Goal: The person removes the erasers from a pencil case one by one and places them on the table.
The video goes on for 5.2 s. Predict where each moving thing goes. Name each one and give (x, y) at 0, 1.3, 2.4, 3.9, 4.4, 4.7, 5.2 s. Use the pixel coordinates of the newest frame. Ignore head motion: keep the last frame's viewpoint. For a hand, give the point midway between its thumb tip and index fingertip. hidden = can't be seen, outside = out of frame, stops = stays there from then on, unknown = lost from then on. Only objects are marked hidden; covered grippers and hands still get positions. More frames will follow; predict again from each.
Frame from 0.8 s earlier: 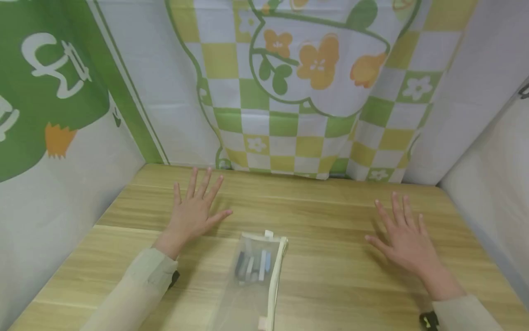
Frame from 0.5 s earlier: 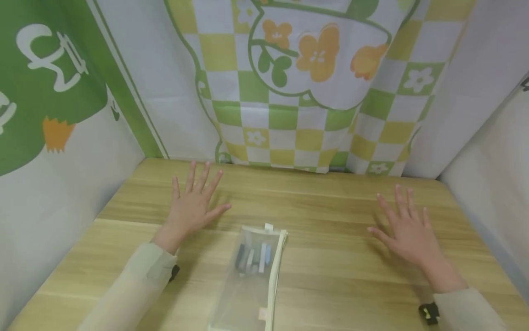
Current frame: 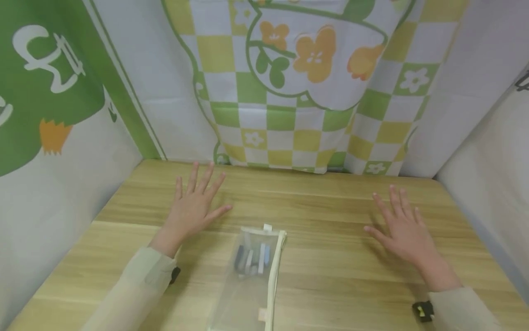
left hand: (221, 189) (246, 218) (253, 245) (249, 248) (255, 245) (258, 245) (260, 246)
right hand: (361, 208) (326, 212) (288, 234) (272, 239) (274, 232) stops

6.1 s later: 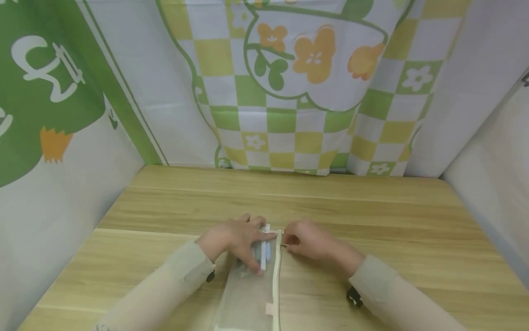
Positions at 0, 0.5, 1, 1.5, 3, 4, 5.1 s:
right hand: (278, 245) (279, 249) (279, 251) (280, 255) (280, 271) (279, 281) (279, 291)

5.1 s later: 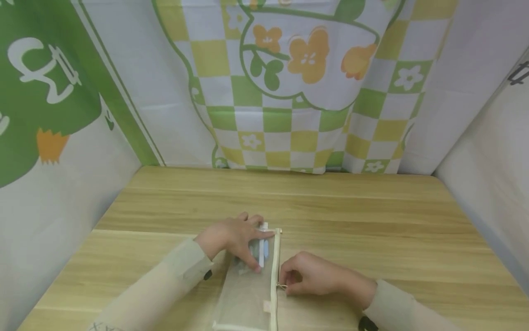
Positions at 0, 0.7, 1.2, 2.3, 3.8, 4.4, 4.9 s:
translucent mesh pencil case: (250, 278) (249, 278) (249, 278) (250, 277) (249, 284) (245, 274) (244, 269)
left hand: (261, 248) (262, 248) (262, 248) (261, 245) (266, 271) (247, 255) (240, 245)
right hand: (276, 287) (278, 308) (279, 314) (279, 321) (274, 250) (270, 248) (271, 245)

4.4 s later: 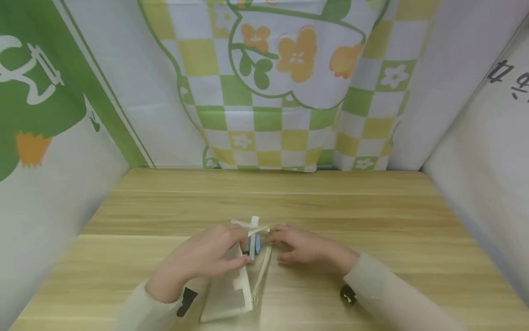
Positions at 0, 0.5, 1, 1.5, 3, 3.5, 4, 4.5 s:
translucent mesh pencil case: (238, 274) (236, 269) (237, 267) (236, 266) (230, 266) stops
light blue eraser: (258, 244) (258, 244) (258, 244) (258, 244) (256, 250) stops
left hand: (239, 255) (232, 245) stops
right hand: (262, 248) (264, 244) (257, 239) (249, 240) (251, 247) (249, 250) stops

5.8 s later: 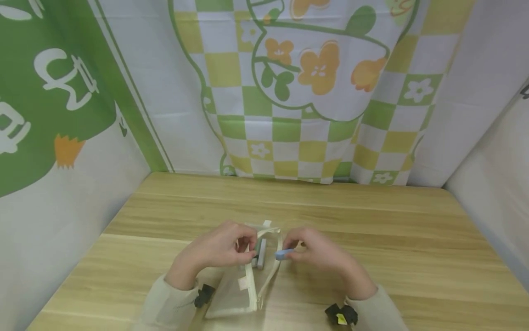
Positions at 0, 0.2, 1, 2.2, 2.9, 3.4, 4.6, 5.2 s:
light blue eraser: (283, 254) (287, 252) (300, 244) (326, 229) (334, 227) (339, 226) (343, 236) (342, 235)
right hand: (275, 254) (280, 252) (294, 244) (318, 229) (328, 226) (332, 224) (335, 232) (333, 232)

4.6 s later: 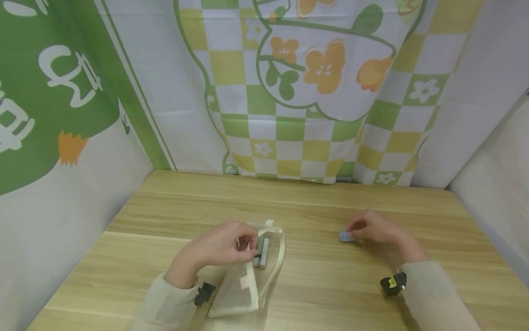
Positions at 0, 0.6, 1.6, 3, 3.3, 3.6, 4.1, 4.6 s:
right hand: (338, 233) (336, 232) (338, 232) (319, 224) (305, 228) (292, 233) (278, 241) (271, 246)

